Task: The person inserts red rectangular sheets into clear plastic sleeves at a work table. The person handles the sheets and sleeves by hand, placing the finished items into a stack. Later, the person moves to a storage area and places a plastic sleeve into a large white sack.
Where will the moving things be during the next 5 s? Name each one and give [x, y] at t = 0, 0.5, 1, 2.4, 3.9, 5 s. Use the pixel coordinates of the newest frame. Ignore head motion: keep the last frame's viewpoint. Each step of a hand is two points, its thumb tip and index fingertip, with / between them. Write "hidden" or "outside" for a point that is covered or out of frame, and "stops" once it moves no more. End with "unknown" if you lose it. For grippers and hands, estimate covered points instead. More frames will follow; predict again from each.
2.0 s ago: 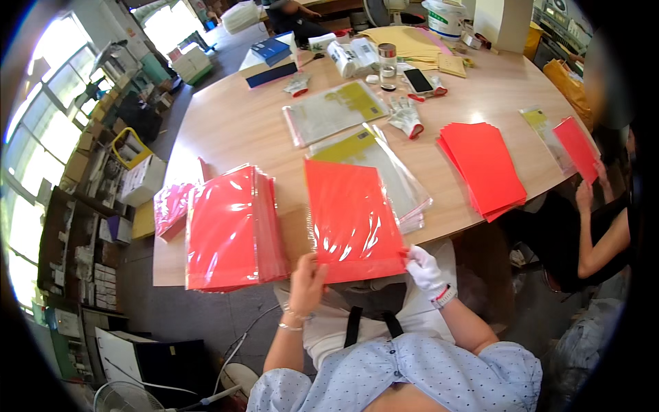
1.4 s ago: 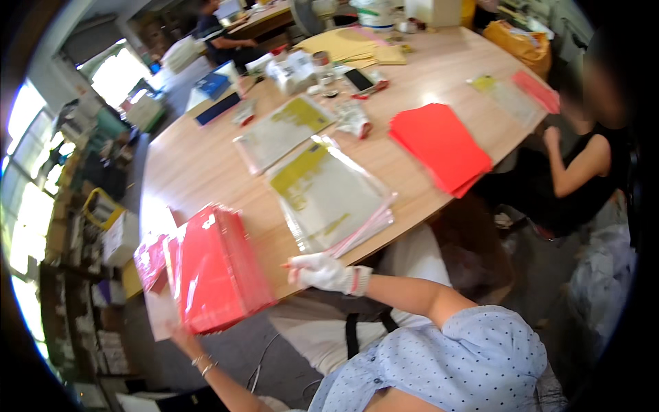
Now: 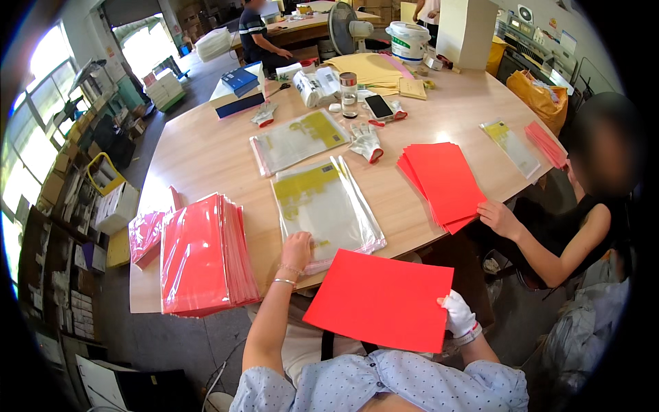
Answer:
red rectangular sheet: [381, 299] [379, 268] [382, 268] [348, 234] [193, 250] [182, 251]
red rectangular sheet: hidden hidden [448, 182] [448, 182] [448, 182] [445, 216]
clear plastic sleeve with yellow print: [324, 209] [318, 207] [324, 206] [345, 232] [193, 250] [182, 251]
left hand: [309, 244]/[310, 240] [311, 242]/[309, 240] [344, 253]/[332, 242] [326, 299]/[330, 295] [162, 297]/[158, 290] [322, 234]/[320, 231]
right hand: [440, 295]/[431, 287] [434, 297]/[432, 294] [434, 297]/[429, 293] [474, 280]/[473, 277] [294, 263]/[286, 258] [473, 250]/[468, 250]

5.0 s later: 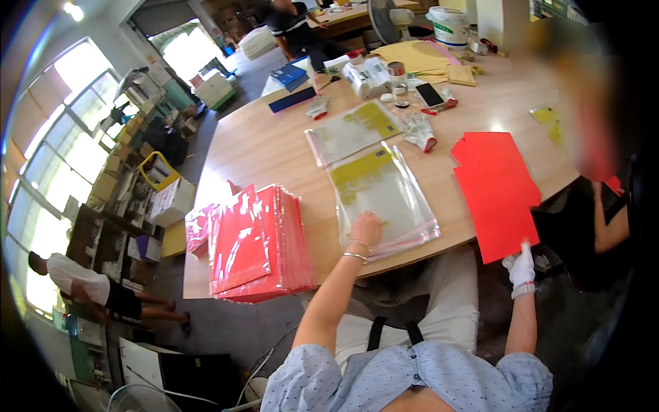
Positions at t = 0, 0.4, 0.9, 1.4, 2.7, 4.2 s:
red rectangular sheet: [496, 206] [433, 278] [438, 251] [430, 253] [407, 226] [254, 245]
clear plastic sleeve with yellow print: [381, 200] [378, 196] [372, 192] [377, 198] [405, 223] [253, 245]
left hand: [377, 224]/[375, 221] [371, 225]/[370, 219] [366, 226]/[363, 224] [398, 237]/[391, 225] [377, 294]/[384, 293] [226, 288]/[215, 282]
right hand: [523, 242]/[518, 242] [492, 273]/[484, 264] [484, 274]/[479, 269] [474, 281]/[471, 280] [513, 294]/[514, 287] [296, 199]/[292, 191]

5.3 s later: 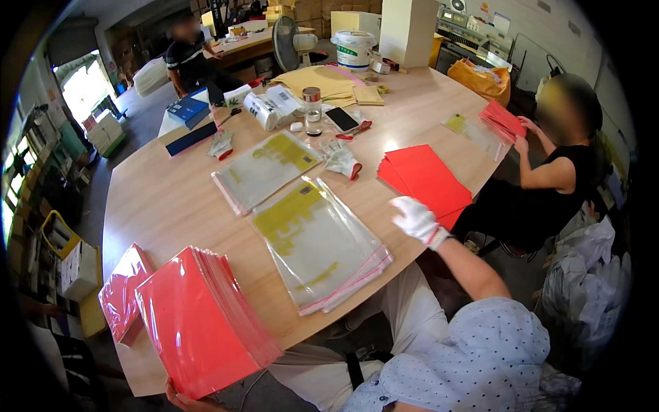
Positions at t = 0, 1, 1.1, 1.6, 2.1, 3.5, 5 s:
red rectangular sheet: [196, 324] [182, 326] [182, 326] [182, 326] [182, 326] [182, 326] hidden
red rectangular sheet: [427, 180] [427, 216] [426, 227] [390, 276] [394, 283] [352, 257] [186, 326]
clear plastic sleeve with yellow print: [196, 324] [182, 326] [182, 326] [182, 326] [182, 326] [182, 326] hidden
clear plastic sleeve with yellow print: [317, 244] [311, 240] [310, 242] [308, 237] [312, 243] [350, 255] [187, 326]
left hand: [178, 396]/[167, 387] [314, 273]/[310, 269] [309, 271]/[306, 268] [299, 280]/[295, 278] [357, 290]/[343, 277] [345, 329]/[344, 325] [160, 380]/[160, 372]
right hand: [388, 216]/[388, 204] [453, 242]/[448, 239] [457, 251]/[452, 243] [442, 280]/[436, 276] [445, 294]/[441, 292] [458, 280]/[457, 273] [259, 341]/[245, 340]

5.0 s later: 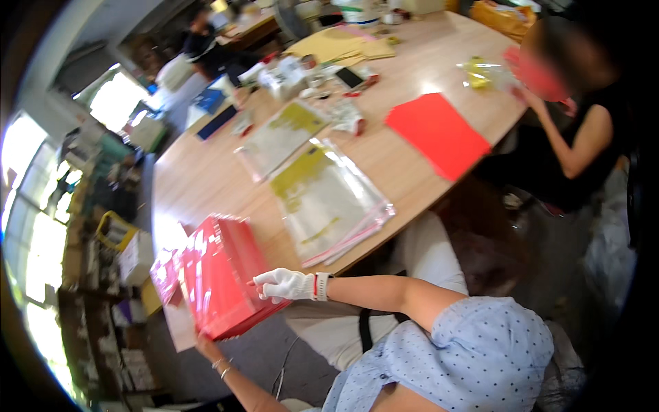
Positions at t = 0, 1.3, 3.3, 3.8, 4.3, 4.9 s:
red rectangular sheet: [441, 134] [443, 167] [382, 237] [354, 209] [352, 217] [351, 221]
clear plastic sleeve with yellow print: [327, 201] [326, 197] [350, 208] [347, 207] [349, 213] [349, 218]
left hand: [199, 332]/[200, 325] [315, 224]/[315, 225] [388, 258]/[389, 252] [363, 276]/[369, 270] [351, 288]/[361, 284] [345, 280]/[342, 284]
right hand: [264, 288]/[256, 288] [479, 183]/[474, 181] [429, 253]/[424, 253] [388, 265]/[388, 266] [504, 192]/[502, 194] [413, 229]/[418, 229]

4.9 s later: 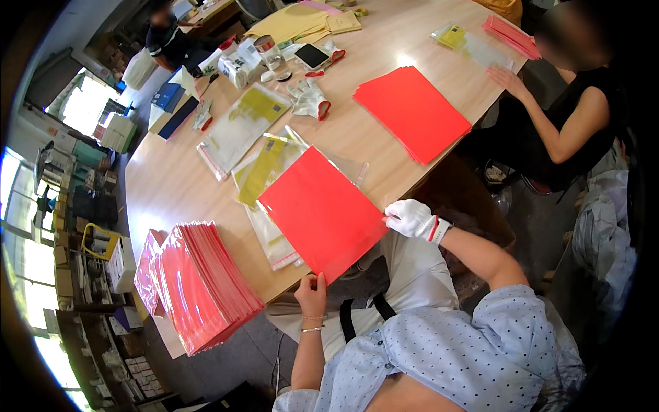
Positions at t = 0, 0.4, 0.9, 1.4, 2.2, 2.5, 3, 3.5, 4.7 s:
red rectangular sheet: [322, 213] [308, 227] [188, 284] [195, 286] stops
red rectangular sheet: hidden hidden hidden hidden [420, 150] [423, 150] [379, 225] [375, 233] [324, 208]
clear plastic sleeve with yellow print: [320, 211] [308, 227] [188, 284] [195, 286] stops
clear plastic sleeve with yellow print: hidden hidden [294, 199] [294, 199] [294, 195] [292, 193] [286, 192] [291, 191] [320, 207]
left hand: [321, 278]/[318, 281] [292, 289]/[289, 284] [186, 341]/[179, 333] [198, 352]/[192, 345] [303, 229]/[301, 225] [294, 220]/[292, 220] [288, 231]/[283, 229] [346, 237]/[329, 223] [326, 283]/[339, 277]
right hand: [389, 222]/[394, 221] [369, 241]/[364, 243] [227, 312]/[233, 308] [417, 184]/[417, 179] [456, 192]/[458, 190] [468, 173]/[462, 168] [444, 236]/[438, 229] [435, 256]/[427, 250] [484, 174]/[484, 181]

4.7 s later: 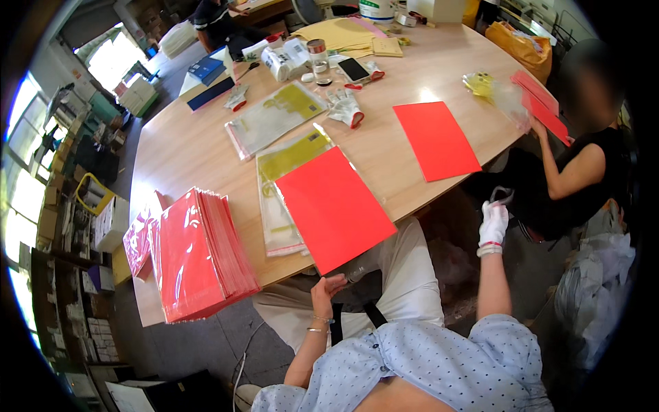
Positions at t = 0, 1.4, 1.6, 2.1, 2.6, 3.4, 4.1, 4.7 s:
red rectangular sheet: [335, 209] [181, 255] stops
red rectangular sheet: [437, 140] [437, 140] [437, 140] [442, 154] [444, 170] [380, 243] [378, 201] [370, 214]
clear plastic sleeve with yellow print: [333, 207] [181, 255] stops
clear plastic sleeve with yellow print: hidden [311, 190] [311, 190] [311, 190] [311, 189] [303, 182] [298, 175] [304, 176]
left hand: [323, 278]/[336, 276] [161, 306]/[155, 299] [164, 307]/[157, 302] [291, 254]/[286, 239] [314, 220]/[314, 216] [306, 221]/[303, 219] [304, 218]/[300, 209] [309, 214]/[306, 206]
right hand: [488, 208]/[486, 215] [216, 280]/[212, 275] [246, 258]/[237, 248] [447, 196]/[456, 188] [479, 202]/[475, 197] [442, 231]/[432, 226] [435, 200]/[432, 200] [429, 234]/[424, 230]

